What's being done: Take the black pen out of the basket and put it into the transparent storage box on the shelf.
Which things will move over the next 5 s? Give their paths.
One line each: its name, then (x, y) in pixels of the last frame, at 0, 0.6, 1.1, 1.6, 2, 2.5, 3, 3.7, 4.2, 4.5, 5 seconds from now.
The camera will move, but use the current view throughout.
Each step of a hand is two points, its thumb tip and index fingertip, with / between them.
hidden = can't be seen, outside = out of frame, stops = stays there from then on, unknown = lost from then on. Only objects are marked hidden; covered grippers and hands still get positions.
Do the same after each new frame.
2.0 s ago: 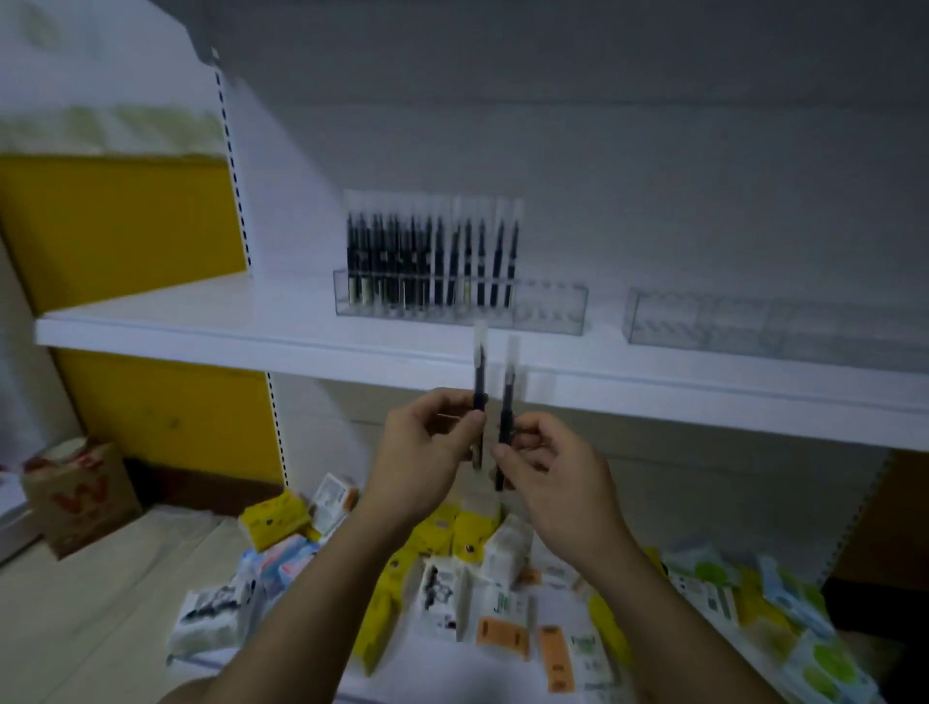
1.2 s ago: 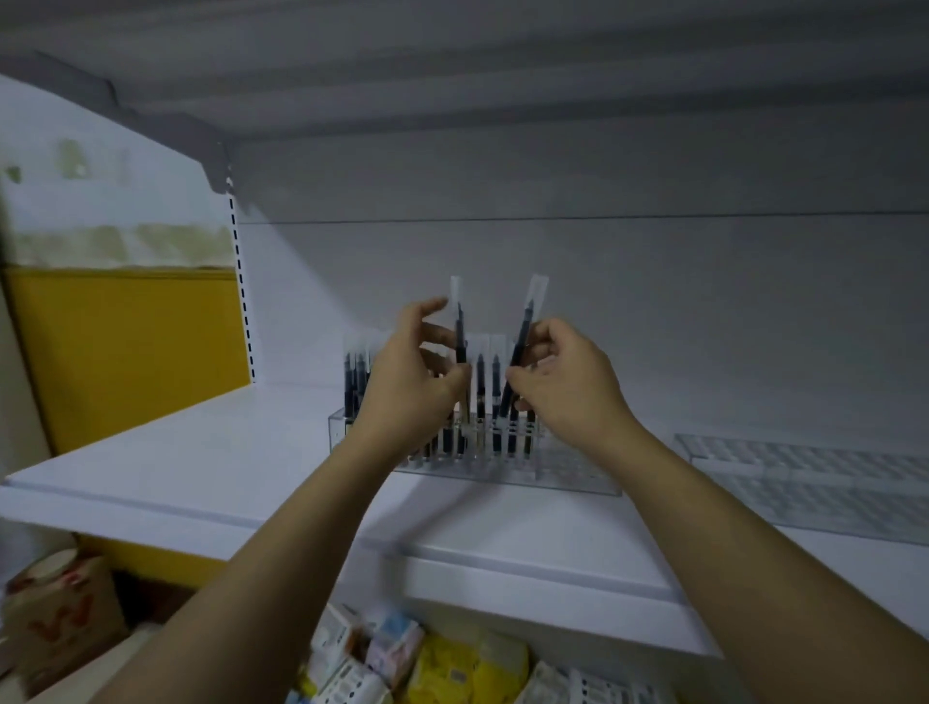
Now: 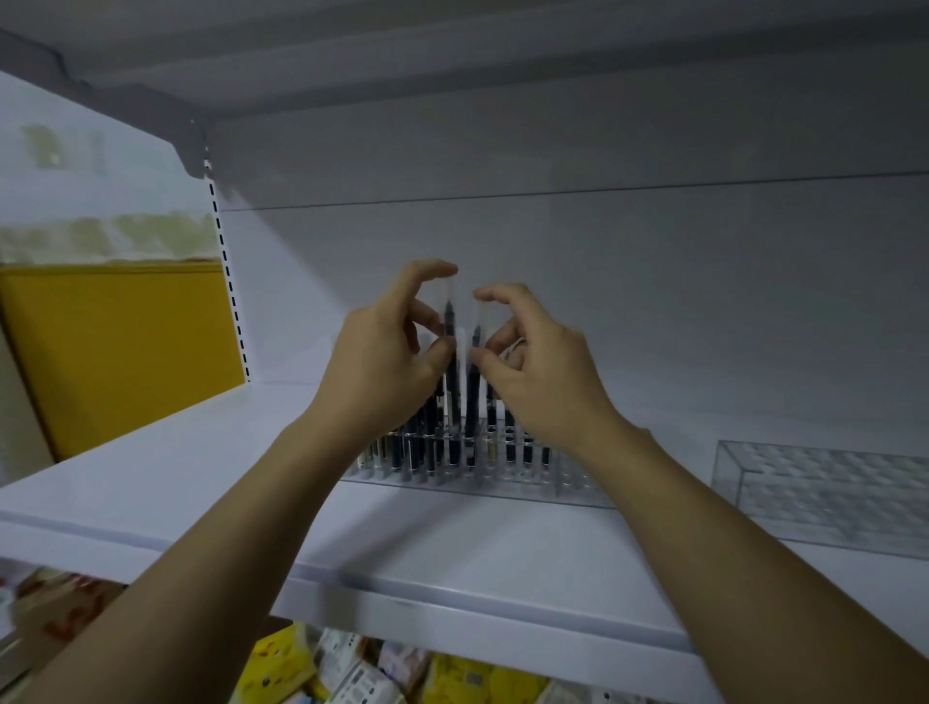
black pen with clear cap: (451, 356) (454, 393) (453, 397) (454, 410) (450, 411) (450, 411) hidden hidden hidden hidden hidden
black pen with clear cap: (475, 377) (470, 393) (474, 393) (472, 399) (470, 409) (470, 409) hidden hidden hidden hidden hidden
left hand: (453, 335)/(453, 262) (456, 365)/(460, 306) (454, 345)/(460, 316) (454, 358)/(456, 332) (447, 381)/(456, 316) (466, 506)/(449, 417) outside outside outside outside outside
right hand: (473, 344)/(473, 287) (462, 361)/(459, 309) (476, 318)/(479, 314) (457, 336)/(467, 318) (467, 383)/(469, 313) (486, 541)/(500, 441) outside outside outside outside outside

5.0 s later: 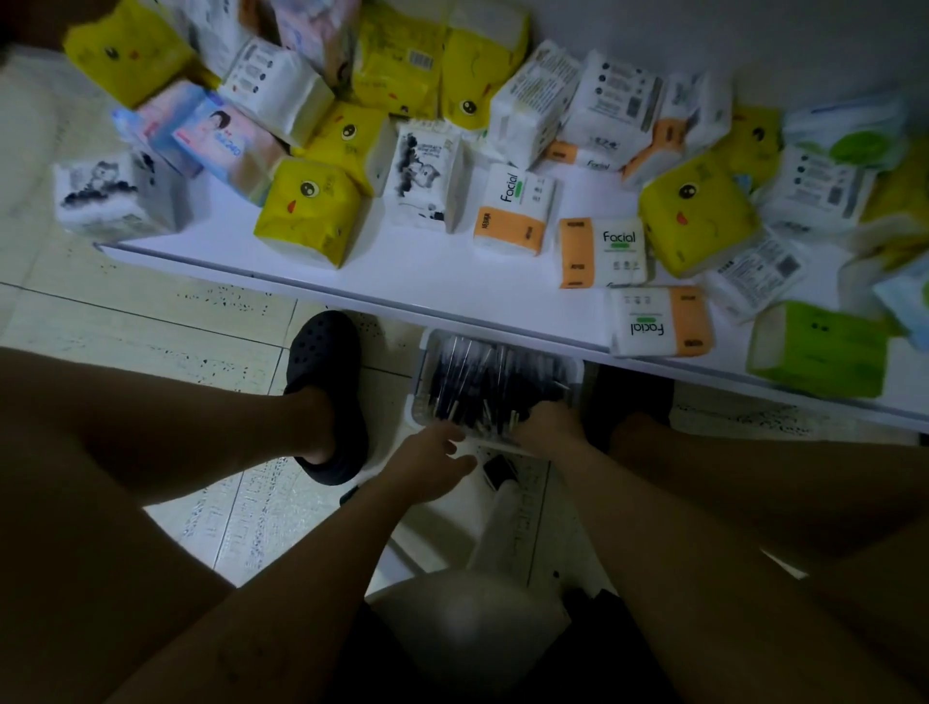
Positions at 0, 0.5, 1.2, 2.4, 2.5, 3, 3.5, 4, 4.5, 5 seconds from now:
black pen with clear cap: hidden hidden hidden (492, 179) (514, 49) hidden hidden hidden hidden hidden
black pen with clear cap: hidden hidden (530, 428) (591, 168) (620, 42) hidden hidden hidden hidden hidden
left hand: (473, 456)/(461, 432) (469, 429)/(460, 413) (488, 413)/(484, 407) (503, 181)/(502, 145) (532, 30)/outside unknown
right hand: (509, 428)/(527, 439) (536, 438)/(528, 431) (528, 425)/(520, 421) (560, 206)/(562, 232) (556, 103)/(583, 135) unknown

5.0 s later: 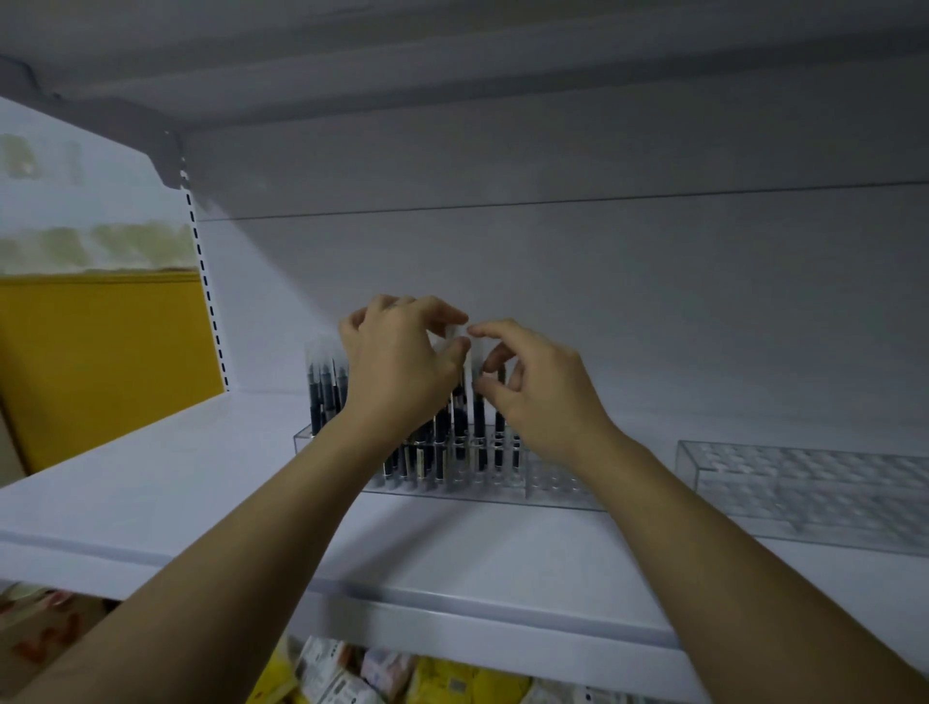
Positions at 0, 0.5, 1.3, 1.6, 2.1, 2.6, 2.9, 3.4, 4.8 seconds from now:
left hand: (467, 322)/(461, 306) (460, 362)/(467, 314) outside/(463, 594) outside outside outside outside outside outside
right hand: (475, 375)/(466, 326) (478, 387)/(480, 318) outside/(523, 615) outside outside outside outside outside outside

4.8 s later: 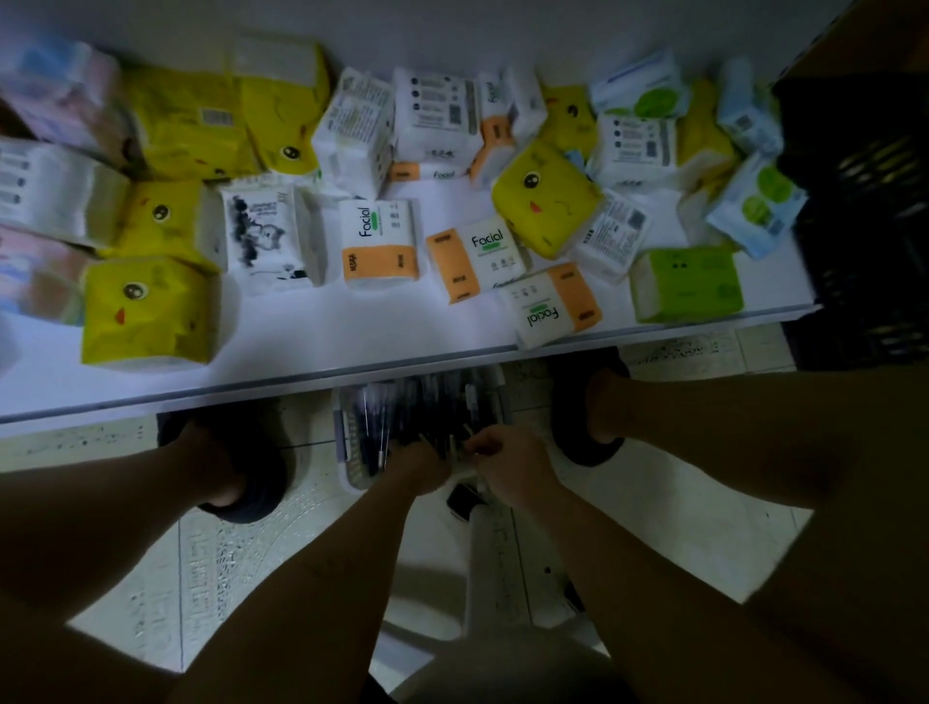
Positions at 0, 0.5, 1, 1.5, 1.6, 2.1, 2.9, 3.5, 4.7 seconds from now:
black pen with clear cap: hidden hidden (402, 406) (102, 71) hidden hidden hidden hidden hidden
black pen with clear cap: hidden (462, 461) (457, 407) (332, 151) hidden hidden hidden hidden hidden
left hand: (448, 464)/(429, 446) (430, 471)/(438, 465) (395, 436)/(418, 427) (97, 109)/outside unknown
right hand: (478, 457)/(470, 454) (470, 459)/(464, 456) (453, 428)/(450, 441) (292, 250)/(272, 140) unknown

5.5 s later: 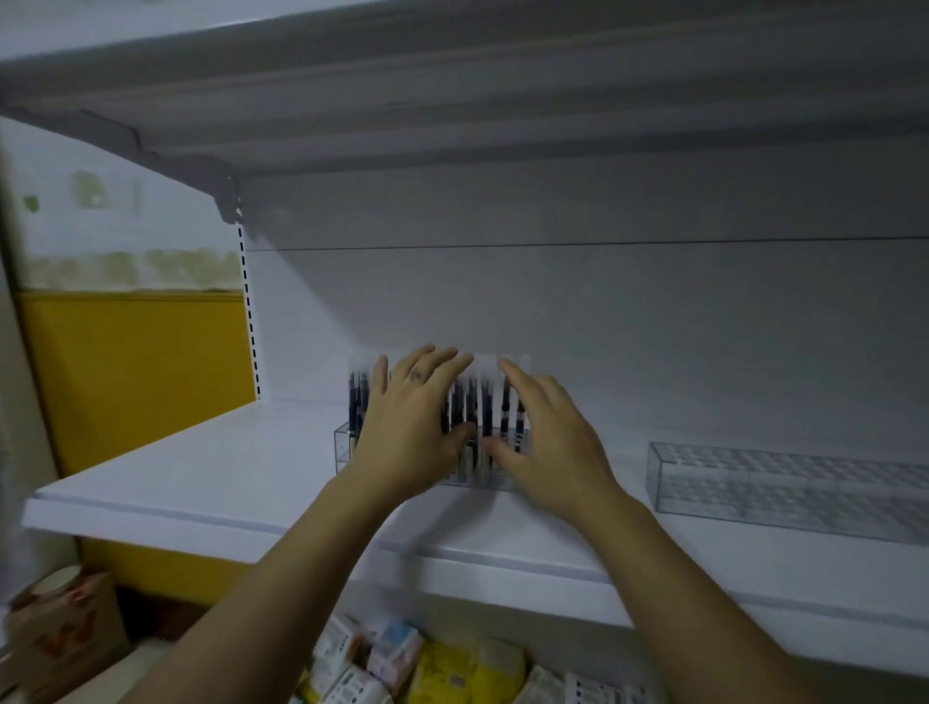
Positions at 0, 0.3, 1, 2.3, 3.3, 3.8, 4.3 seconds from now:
left hand: (474, 415)/(467, 343) (506, 514)/(499, 446) outside outside outside outside outside
right hand: (484, 433)/(504, 352) (519, 522)/(535, 437) outside outside outside outside outside

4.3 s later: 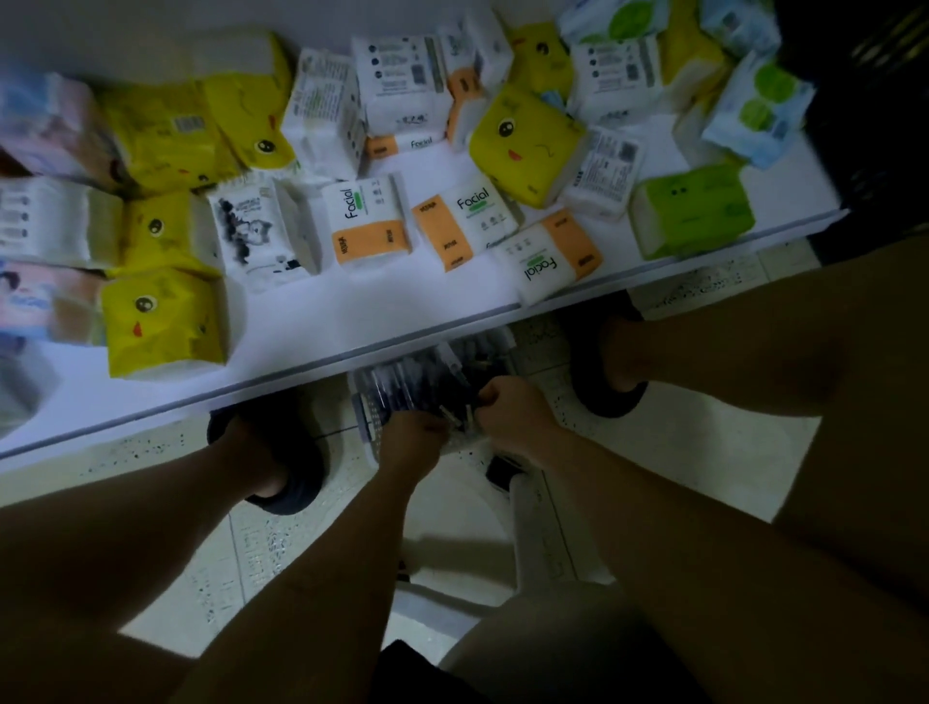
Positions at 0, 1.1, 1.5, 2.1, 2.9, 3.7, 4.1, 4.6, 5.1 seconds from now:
black pen with clear cap: (476, 402) (322, 29) hidden hidden hidden hidden hidden hidden hidden
left hand: (438, 431)/(446, 428) (201, 177)/(302, 164) unknown
right hand: (485, 412)/(482, 414) (268, 160)/(297, 84) unknown

